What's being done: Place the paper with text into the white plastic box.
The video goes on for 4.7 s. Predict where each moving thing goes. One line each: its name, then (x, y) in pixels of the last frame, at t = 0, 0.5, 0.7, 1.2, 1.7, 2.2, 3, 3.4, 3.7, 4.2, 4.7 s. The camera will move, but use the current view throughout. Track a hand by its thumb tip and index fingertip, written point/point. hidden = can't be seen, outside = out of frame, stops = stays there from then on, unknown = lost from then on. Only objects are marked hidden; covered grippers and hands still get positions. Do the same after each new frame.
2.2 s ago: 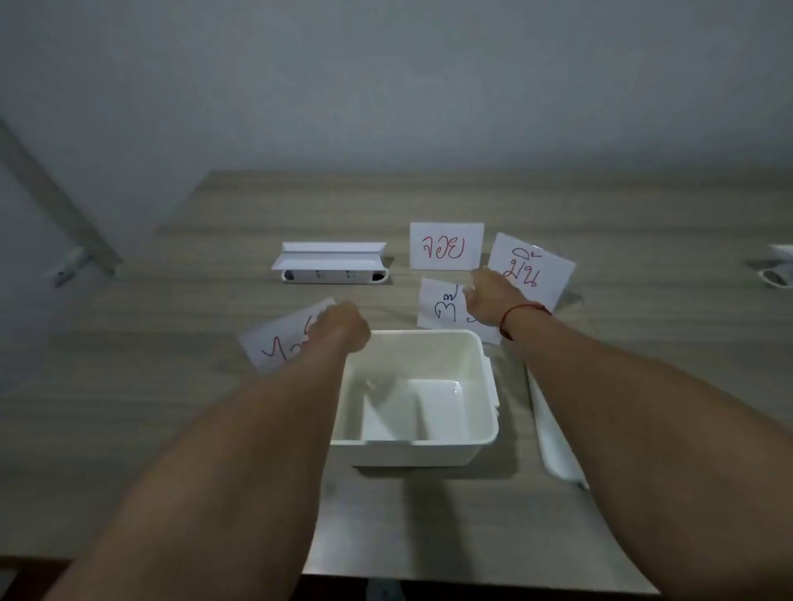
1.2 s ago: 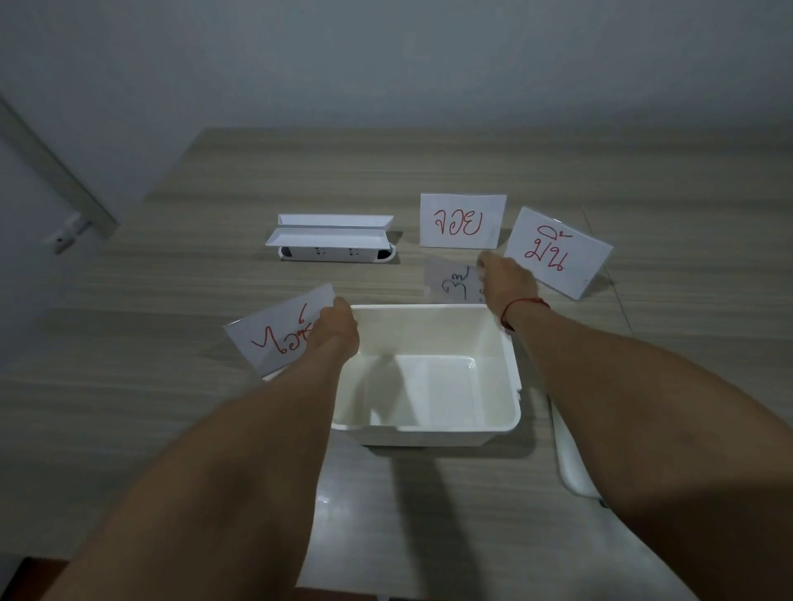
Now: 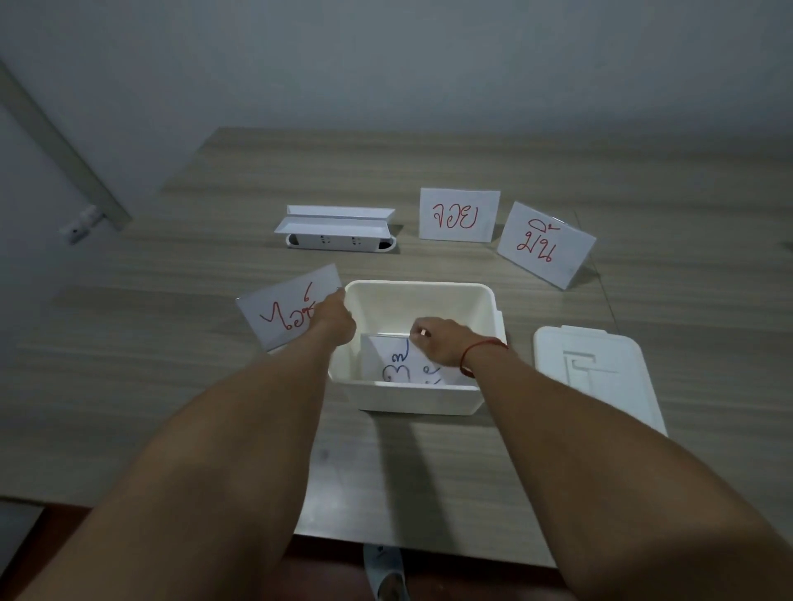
white card with red text ไอซ์: (291, 307) (291, 307) (292, 299) (291, 300) (352, 236) (413, 316) hidden hidden hidden hidden hidden
white card with red text มิ้น: (545, 245) (545, 245) (545, 245) (545, 245) (545, 245) (545, 245) (545, 245) (542, 240) (536, 245) (509, 174) (450, 297)
white plastic box: (416, 347) (424, 334) (422, 333) (411, 322) (412, 326) (415, 328) (426, 323) (447, 295) stops
left hand: (342, 314)/(341, 291) (346, 279)/(338, 284) (307, 282)/(301, 273) (297, 284)/(293, 278) (357, 199)/(349, 209) (438, 284)/(426, 287) (369, 280)/(352, 289) (385, 251)/(376, 259) (385, 250)/(375, 259) (381, 256)/(370, 266) (378, 256)/(371, 268)
right hand: (415, 333)/(413, 342) (433, 288)/(441, 264) (423, 286)/(431, 264) (416, 273)/(419, 263) (481, 303)/(488, 272) (489, 307)/(498, 276) (508, 255)/(522, 263) (534, 235)/(555, 214) (545, 248)/(553, 240) (543, 148)/(547, 153) (457, 258)/(465, 276)

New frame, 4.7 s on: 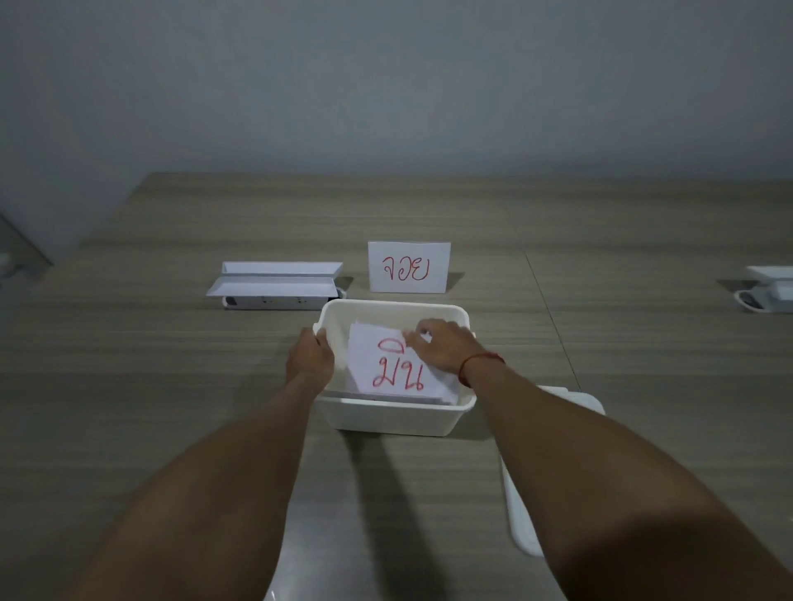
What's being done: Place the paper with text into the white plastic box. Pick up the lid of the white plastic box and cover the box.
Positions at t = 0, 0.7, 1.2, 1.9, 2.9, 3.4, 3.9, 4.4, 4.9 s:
white card with red text จอย: (409, 266) (410, 266) (411, 271) (403, 231) hidden hidden hidden hidden hidden
white plastic box: (394, 368) (395, 359) (395, 362) (397, 362) (390, 372) (366, 377) (358, 393) stops
white plastic lid with handle: (551, 465) (551, 465) (551, 465) (551, 465) (551, 465) (551, 465) (551, 465) (589, 495) (569, 491)
left hand: (319, 328)/(313, 339) (331, 314)/(324, 336) (329, 312)/(320, 338) (321, 331)/(314, 338) (311, 343)/(315, 338) (284, 350)/(287, 348) (347, 308)/(333, 310) (529, 417)/(503, 411) (527, 453)/(495, 459)
right hand: (406, 329)/(416, 345) (397, 268)/(406, 253) (406, 263)/(409, 246) (417, 220)/(402, 196) (390, 362)/(403, 377) (436, 365)/(452, 344) (478, 354)/(483, 354) (628, 475)/(634, 471) (601, 491)/(617, 512)

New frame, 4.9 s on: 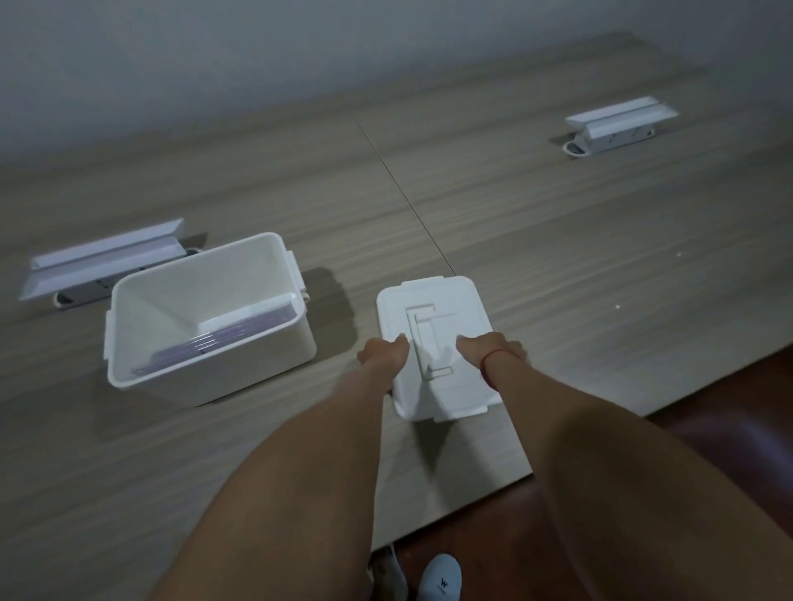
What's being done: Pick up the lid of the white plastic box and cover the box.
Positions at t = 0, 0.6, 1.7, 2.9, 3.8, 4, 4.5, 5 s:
white plastic lid with handle: (440, 347) (428, 271) (215, 273) (257, 310) (253, 308) (253, 310) (252, 311) (250, 294)
left hand: (405, 331)/(388, 350) (376, 250)/(373, 277) (39, 287)/(50, 320) (117, 315)/(104, 345) (98, 313)/(117, 330) (98, 314)/(114, 326) (98, 313)/(115, 325) (102, 297)/(116, 314)
right hand: (466, 336)/(487, 349) (485, 251)/(520, 274) (238, 219)/(243, 223) (263, 258)/(286, 258) (261, 255)/(302, 276) (264, 255)/(298, 271) (278, 256)/(290, 269) (272, 244)/(284, 246)

